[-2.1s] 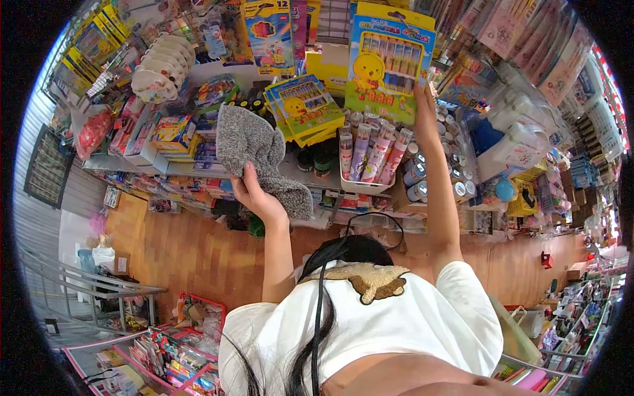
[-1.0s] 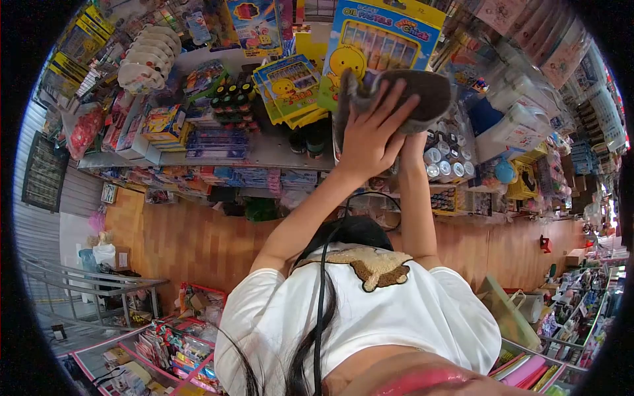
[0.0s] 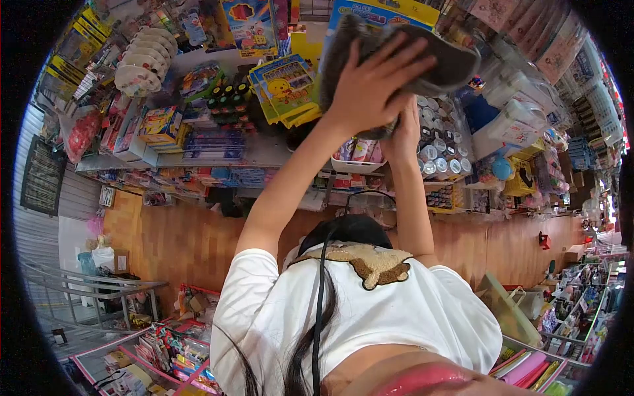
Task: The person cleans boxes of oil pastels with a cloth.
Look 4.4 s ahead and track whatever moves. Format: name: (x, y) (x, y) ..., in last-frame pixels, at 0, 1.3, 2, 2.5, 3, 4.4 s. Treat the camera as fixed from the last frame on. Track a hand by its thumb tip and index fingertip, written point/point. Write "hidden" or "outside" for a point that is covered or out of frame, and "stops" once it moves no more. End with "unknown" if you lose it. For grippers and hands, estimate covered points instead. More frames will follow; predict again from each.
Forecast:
gray cleaning cloth: (401, 67) (359, 60) (343, 78) (331, 97) (315, 112) (435, 165)
yellow and blue oil pastel box: (376, 49) (392, 64) (394, 65) (385, 68) (378, 72) (364, 50)
left hand: (406, 85)/(423, 50) (397, 63)/(392, 25) (347, 43)/(341, 22) (333, 79)/(328, 63) (321, 111)/(313, 106) (334, 47)/(321, 48)
right hand: (412, 95)/(400, 78) (407, 97)/(393, 81) (407, 90)/(426, 71) (398, 89)/(421, 73) (398, 92)/(416, 75) (437, 176)/(442, 162)

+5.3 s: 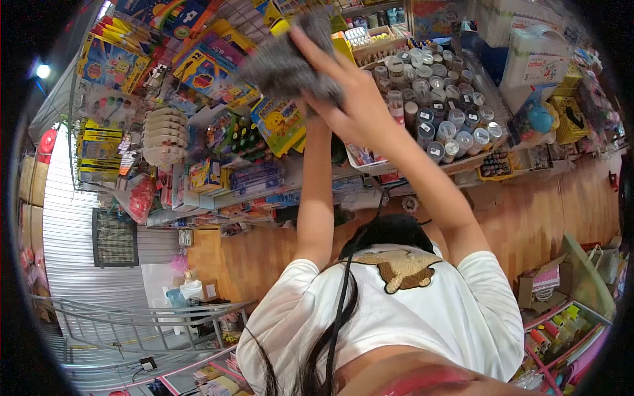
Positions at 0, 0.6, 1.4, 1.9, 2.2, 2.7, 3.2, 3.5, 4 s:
gray cleaning cloth: (287, 64) (280, 29) (283, 24) (329, 136) (265, 73) (370, 113) (395, 176) (418, 170) (429, 164)
yellow and blue oil pastel box: (312, 49) (296, 88) (306, 85) (281, 66) (291, 92) (318, 84) (293, 84) (263, 107) (266, 144)
left hand: (312, 73)/(313, 60) (313, 72)/(312, 61) (327, 82)/(318, 68) (325, 111)/(329, 98) (322, 96)/(312, 83) (283, 73)/(305, 76) (257, 87)/(279, 116) (220, 112)/(253, 126) (241, 158)/(260, 156)
right hand: (310, 101)/(301, 38) (287, 39)/(284, 27) (288, 47)/(280, 32) (338, 123)/(324, 76) (288, 54)/(274, 26) (353, 122)/(338, 108) (431, 155)/(392, 126) (457, 151)/(427, 128) (464, 149)/(442, 131)

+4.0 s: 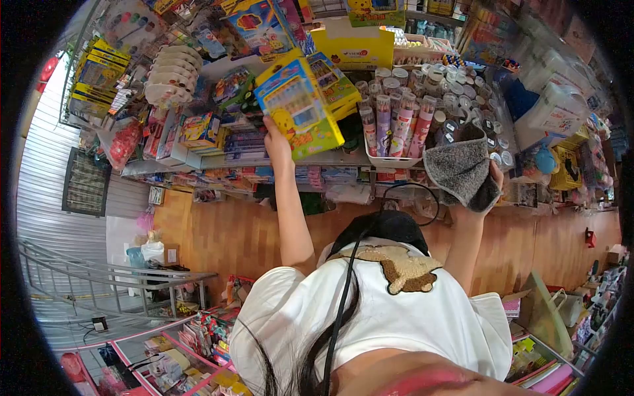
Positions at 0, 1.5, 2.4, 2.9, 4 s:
gray cleaning cloth: (462, 170) (485, 189) (479, 185) (384, 84) (391, 125)
yellow and blue oil pastel box: (298, 107) (307, 87) stops
yellow and blue oil pastel box: (376, 10) outside (393, 41) (389, 42) (398, 60)
left hand: (265, 114)/(281, 119) (371, 11)/(354, 12) (357, 66)/(355, 56) (328, 86)/(354, 60) (321, 82)/(368, 69)
right hand: (496, 166)/(481, 145) (515, 193)/(502, 168) (510, 186)/(497, 160) (364, 105)/(366, 85) (378, 129)/(360, 97)

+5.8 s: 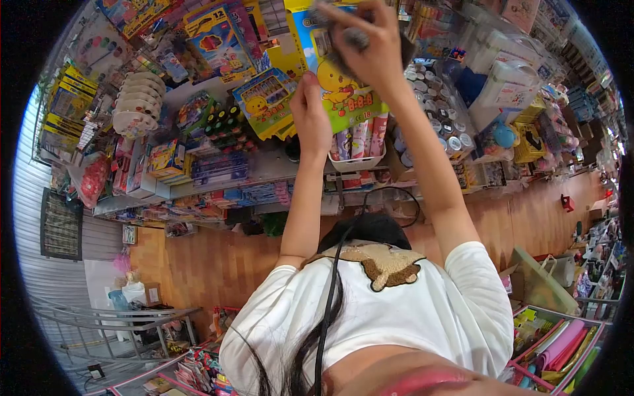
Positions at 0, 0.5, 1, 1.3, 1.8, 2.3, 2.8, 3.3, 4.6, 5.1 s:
gray cleaning cloth: (357, 42) (355, 109) (356, 113) (354, 49) (359, 49) (379, 106) (384, 107) (375, 48) (369, 29) (357, 87)
yellow and blue oil pastel box: (339, 64) (342, 59) (346, 58) (339, 68) (337, 69) (336, 63) (328, 61) (334, 57) (310, 66) (311, 66)
left hand: (308, 77)/(321, 73) (298, 74)/(323, 75) (296, 72)/(322, 66) (287, 75)/(313, 55) (284, 76)/(308, 63) (292, 68)/(312, 66) (282, 66)/(298, 63) (300, 60)/(307, 61) (323, 80)/(314, 65) (318, 70)/(328, 69)
right hand: (343, 32)/(330, 8) (342, 107)/(329, 83) (336, 117)/(328, 81) (327, 40)/(310, 6) (332, 53)/(313, 17) (371, 101)/(360, 72) (380, 100)/(382, 72) (355, 29)/(349, 16) (376, 9)/outside (362, 68)/(339, 65)

